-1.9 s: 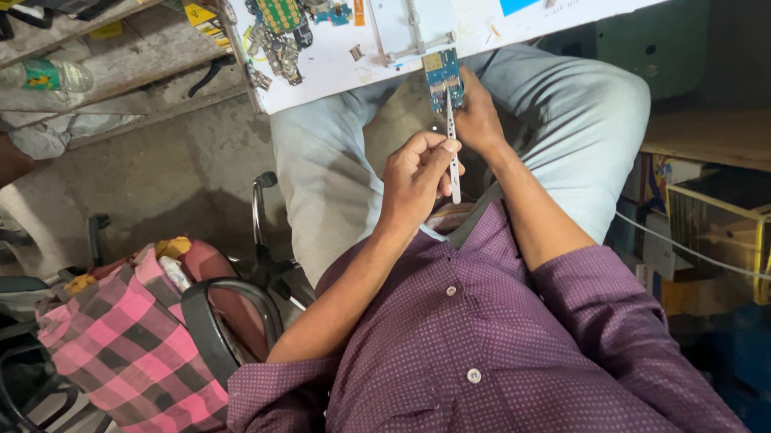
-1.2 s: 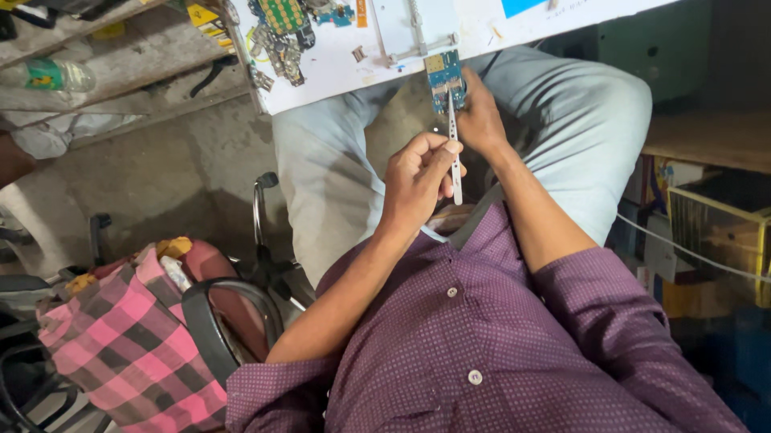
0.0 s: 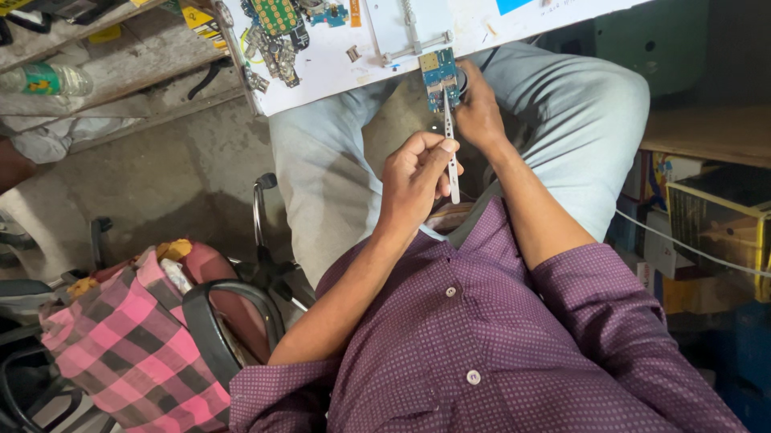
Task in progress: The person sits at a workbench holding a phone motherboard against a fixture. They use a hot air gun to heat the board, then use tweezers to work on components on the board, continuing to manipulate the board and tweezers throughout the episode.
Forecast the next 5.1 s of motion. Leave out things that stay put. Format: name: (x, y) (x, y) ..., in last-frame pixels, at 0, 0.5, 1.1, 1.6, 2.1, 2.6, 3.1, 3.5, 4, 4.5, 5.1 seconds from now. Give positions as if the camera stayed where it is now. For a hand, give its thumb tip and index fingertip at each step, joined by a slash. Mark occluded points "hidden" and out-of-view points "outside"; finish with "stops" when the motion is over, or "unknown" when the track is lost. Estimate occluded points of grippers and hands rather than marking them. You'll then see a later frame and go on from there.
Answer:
right hand: (450, 97)/(452, 64) (443, 80)/(448, 49) (440, 81)/(448, 48) (440, 83)/(445, 50) (439, 84)/(445, 53) (439, 88)/(444, 58) stops

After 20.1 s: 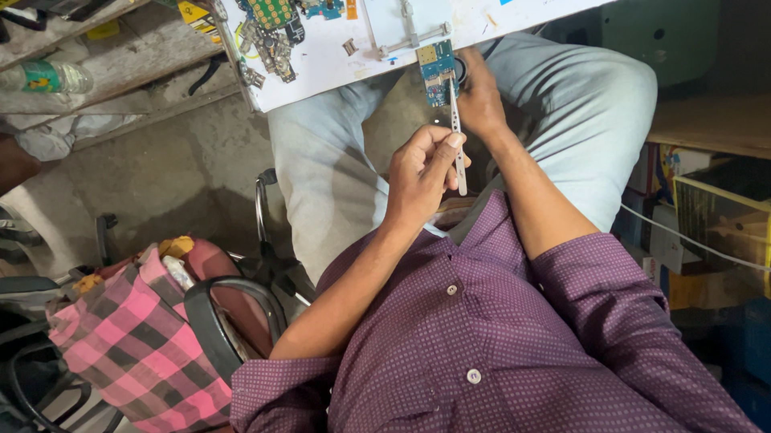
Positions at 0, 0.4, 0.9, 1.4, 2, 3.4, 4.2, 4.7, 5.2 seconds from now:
metal tweezers: (457, 135) (457, 135) (458, 136) (457, 136) (457, 134) (460, 136) (427, 160) (382, 157) (412, 162)
left hand: (458, 139)/(462, 144) (457, 139)/(462, 143) (457, 139)/(462, 143) (457, 140)/(462, 144) (457, 138)/(462, 142) (460, 140)/(467, 143) (425, 165)/(434, 166) (380, 162)/(392, 163) (407, 165)/(417, 168)

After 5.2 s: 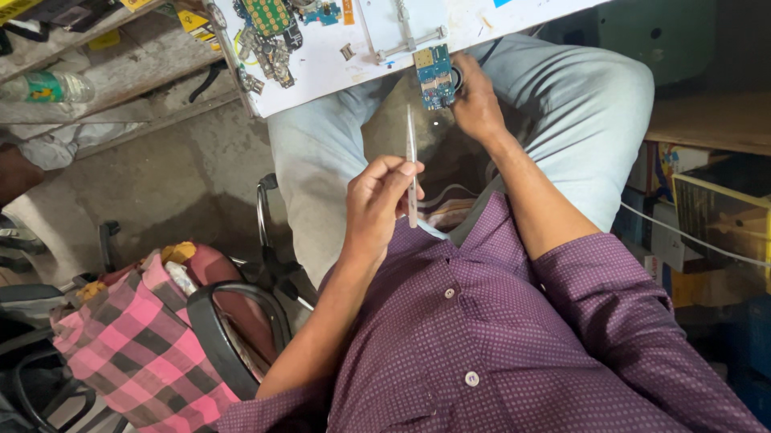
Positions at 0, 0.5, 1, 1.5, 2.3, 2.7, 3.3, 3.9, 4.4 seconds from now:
metal tweezers: (412, 165) (432, 150) (435, 146) (435, 146) (438, 144) stops
left hand: (407, 168)/(417, 170) (429, 149)/(438, 156) (432, 146)/(441, 152) (433, 145)/(442, 150) (436, 144)/(444, 148) stops

